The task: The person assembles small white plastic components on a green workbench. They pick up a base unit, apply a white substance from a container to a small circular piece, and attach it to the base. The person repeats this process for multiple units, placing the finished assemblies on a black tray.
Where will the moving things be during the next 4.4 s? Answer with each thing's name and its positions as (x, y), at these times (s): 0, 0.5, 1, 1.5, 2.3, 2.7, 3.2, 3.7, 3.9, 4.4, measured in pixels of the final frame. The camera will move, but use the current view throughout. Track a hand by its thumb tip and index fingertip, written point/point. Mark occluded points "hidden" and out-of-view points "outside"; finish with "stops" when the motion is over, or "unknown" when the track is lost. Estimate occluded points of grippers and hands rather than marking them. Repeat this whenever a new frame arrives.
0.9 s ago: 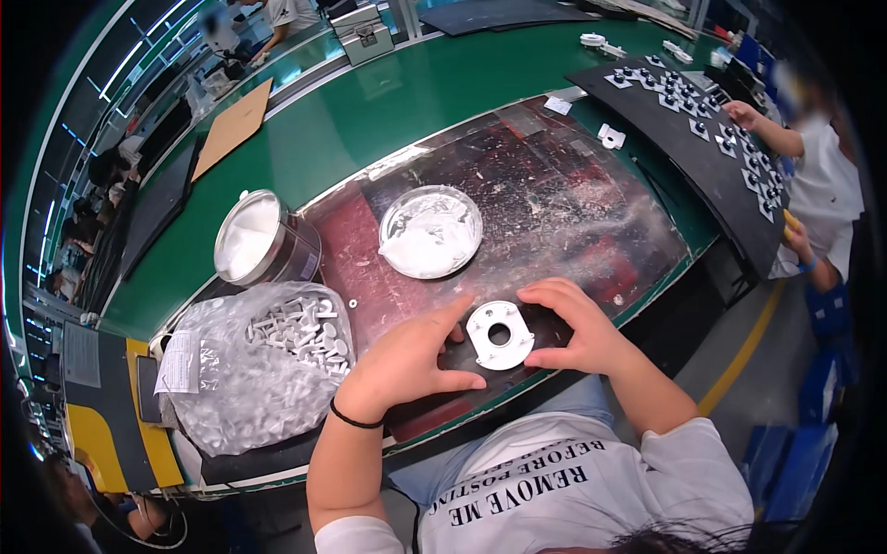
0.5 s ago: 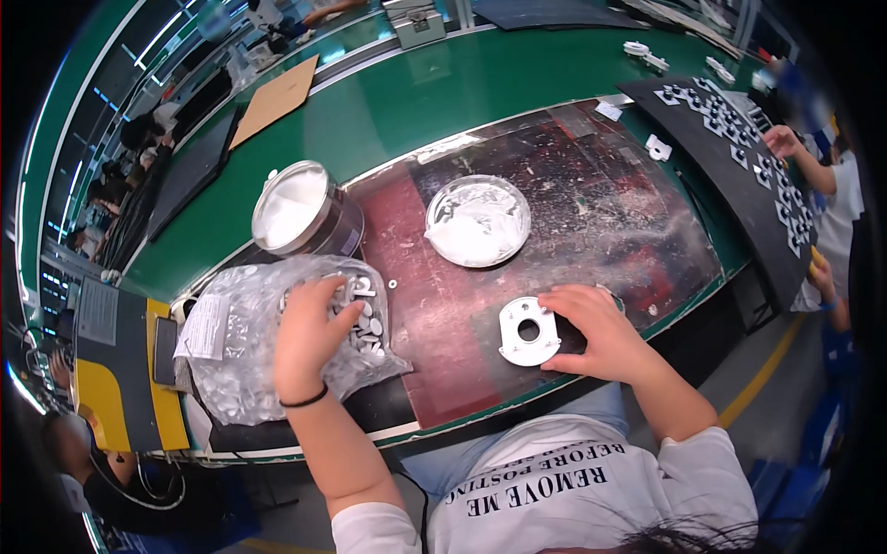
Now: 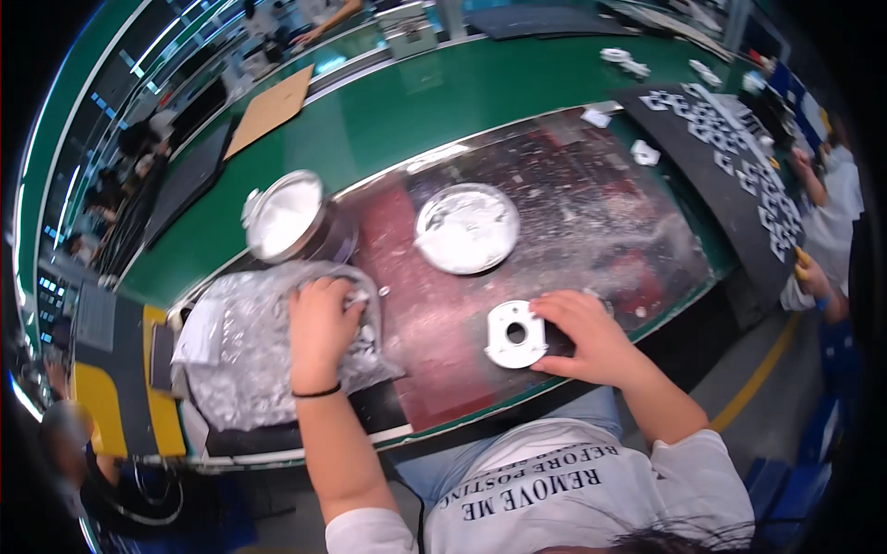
square plate with black knob: hidden (735, 163) (735, 163) (713, 156) (711, 164) (664, 168) (571, 274) (495, 335) (492, 342) (513, 327)
left hand: (357, 309)/(350, 293) (355, 308)/(349, 296) (357, 306)/(351, 298) (353, 310)/(347, 301) (355, 307)/(348, 299) (361, 296)/(353, 287) (472, 324)/(473, 312) (464, 329)/(491, 318) (467, 336)/(495, 319) (514, 371)/(496, 270)
right hand: (539, 367)/(533, 310) (537, 356)/(532, 303) (692, 174)/(702, 162) (702, 158)/(725, 162) (704, 165)/(725, 163) (658, 192)/(673, 154) (566, 309)/(570, 241) (505, 380)/(477, 288) (500, 382)/(469, 296) (525, 351)/(513, 299)

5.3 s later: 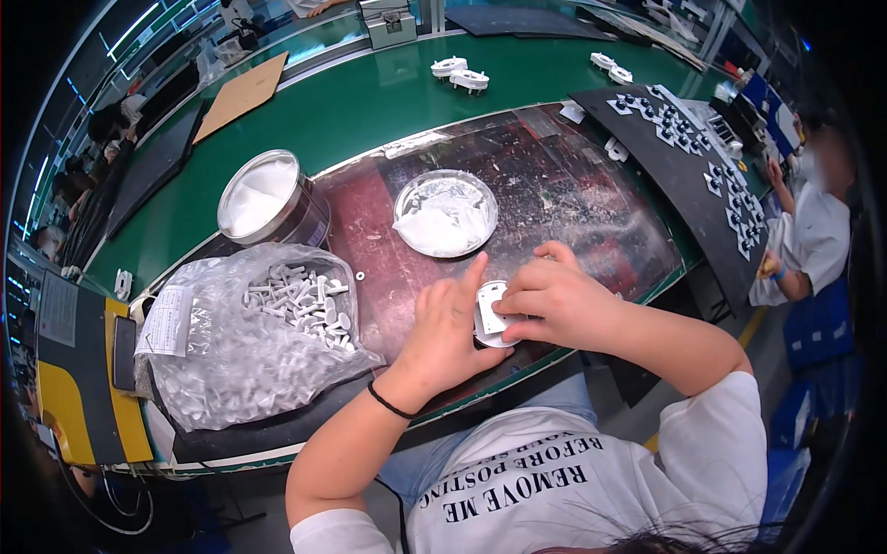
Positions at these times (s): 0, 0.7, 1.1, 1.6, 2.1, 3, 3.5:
pair of white plastic bases: (459, 73) (459, 73) (459, 73) (459, 73) (357, 87) (554, 133) (579, 139)
left hand: (501, 349)/(480, 253) (504, 350)/(478, 255) (505, 350)/(478, 257) (510, 354)/(478, 267) (495, 351)/(466, 265) (328, 272)/(318, 271) (319, 257)/(317, 252)
right hand: (513, 342)/(502, 315) (535, 349)/(522, 313) (535, 347)/(521, 312) (409, 116)/(423, 79) (381, 113)/(381, 95) (548, 161)/(553, 124) (483, 222)/(472, 207)

